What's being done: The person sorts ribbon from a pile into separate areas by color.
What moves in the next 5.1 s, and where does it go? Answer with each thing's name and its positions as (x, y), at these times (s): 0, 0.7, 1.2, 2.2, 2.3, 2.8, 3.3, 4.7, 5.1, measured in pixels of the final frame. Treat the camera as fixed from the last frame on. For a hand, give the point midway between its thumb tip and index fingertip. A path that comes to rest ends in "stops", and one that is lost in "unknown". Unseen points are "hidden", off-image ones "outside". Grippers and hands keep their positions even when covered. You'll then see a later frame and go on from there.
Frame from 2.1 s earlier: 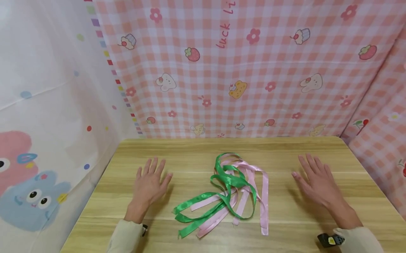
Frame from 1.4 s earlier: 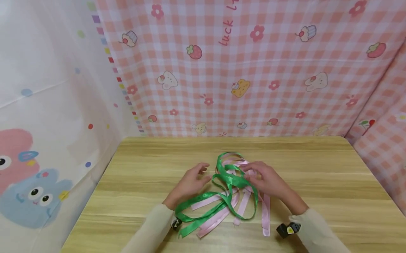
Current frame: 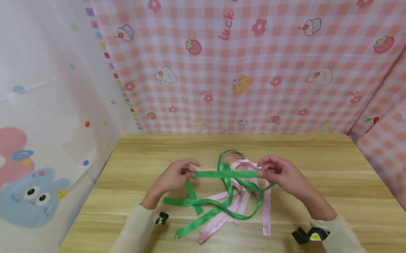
green satin ribbon: (233, 174) (237, 172) (234, 171) (231, 151) (230, 149) (226, 146) stops
green satin ribbon: (230, 197) (230, 197) (230, 197) (230, 197) (230, 197) (230, 197) (230, 197) (230, 197) (228, 189)
left hand: (197, 168) (174, 167) (159, 164) (160, 147) (160, 145) (162, 144) (163, 144) (215, 167) (222, 173)
right hand: (254, 169) (282, 163) (301, 163) (297, 145) (296, 142) (288, 140) (289, 142) (232, 177) (226, 185)

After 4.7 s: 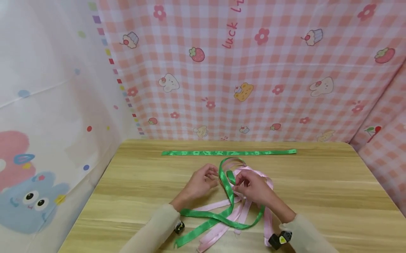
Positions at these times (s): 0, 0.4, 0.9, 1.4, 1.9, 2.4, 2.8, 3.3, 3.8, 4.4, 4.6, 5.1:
green satin ribbon: (232, 200) (229, 197) (230, 202) (233, 191) (230, 185) (230, 181) (229, 178) (233, 179) (234, 182) (232, 174) (228, 169) (229, 160)
left hand: (217, 174) (224, 180) (221, 193) (223, 181) (213, 174) (200, 173) (193, 168) (175, 170) (160, 172) (153, 164) (153, 161) (162, 156)
right hand: (233, 184) (228, 192) (238, 199) (243, 191) (247, 187) (258, 177) (262, 172) (284, 173) (306, 176) (309, 171) (299, 164) (294, 155)

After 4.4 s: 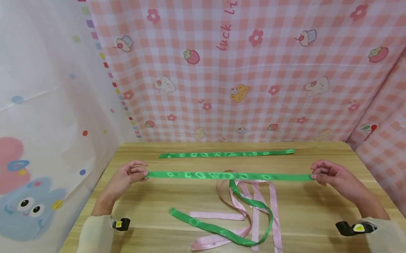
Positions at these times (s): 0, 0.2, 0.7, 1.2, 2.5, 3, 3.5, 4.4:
green satin ribbon: (230, 176) (226, 171) (227, 161) stops
left hand: (150, 167) (150, 164) (159, 158) (161, 156) (161, 153) (213, 168) (235, 178) (231, 191)
right hand: (307, 171) (296, 164) (291, 155) (292, 154) (292, 161) (265, 178) (236, 190) (243, 193)

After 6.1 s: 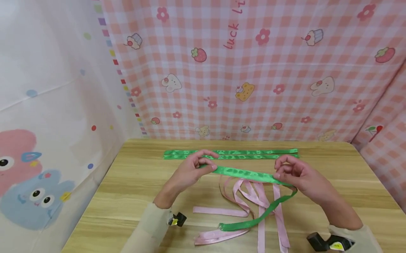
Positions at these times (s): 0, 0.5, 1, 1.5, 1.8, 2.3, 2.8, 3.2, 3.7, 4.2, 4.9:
green satin ribbon: (279, 181) (266, 174) (255, 173) (251, 174) (247, 176) (245, 177) (242, 176) (241, 176) (238, 175) (236, 162) (234, 162)
left hand: (215, 161) (196, 158) (183, 157) (174, 159) (171, 161) (166, 163) (160, 162) (156, 164) (158, 164) (164, 156) (164, 155)
right hand: (272, 170) (285, 168) (293, 171) (303, 172) (306, 174) (311, 175) (317, 174) (321, 175) (313, 172) (303, 156) (300, 158)

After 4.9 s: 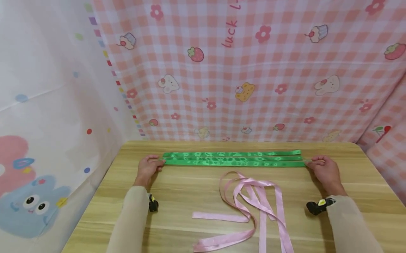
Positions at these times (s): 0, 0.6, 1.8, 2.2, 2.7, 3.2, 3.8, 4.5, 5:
pink satin ribbon: (228, 172) (228, 172) (228, 172) (228, 172) (226, 185) (225, 205) (234, 225) (239, 217) (240, 210)
left hand: (163, 157) (163, 157) (195, 167) (216, 175) (218, 181) (214, 185) (212, 176) (185, 171) (172, 171)
right hand: (303, 159) (302, 159) (257, 161) (237, 167) (237, 176) (247, 189) (256, 185) (299, 167) (310, 167)

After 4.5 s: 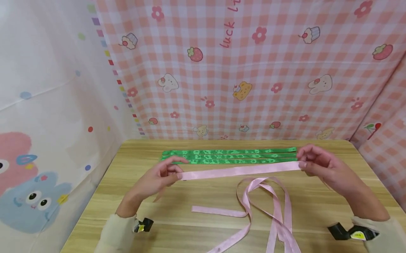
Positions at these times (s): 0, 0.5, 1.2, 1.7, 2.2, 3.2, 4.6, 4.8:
pink satin ribbon: (239, 171) (239, 170) (238, 171) (238, 171) (238, 172) (236, 179) stops
left hand: (185, 167) (172, 167) (161, 167) (157, 167) (154, 168) (160, 172) (178, 171) (205, 179)
right hand: (294, 161) (304, 161) (311, 162) (314, 164) (317, 164) (308, 174) (288, 169) (268, 170)

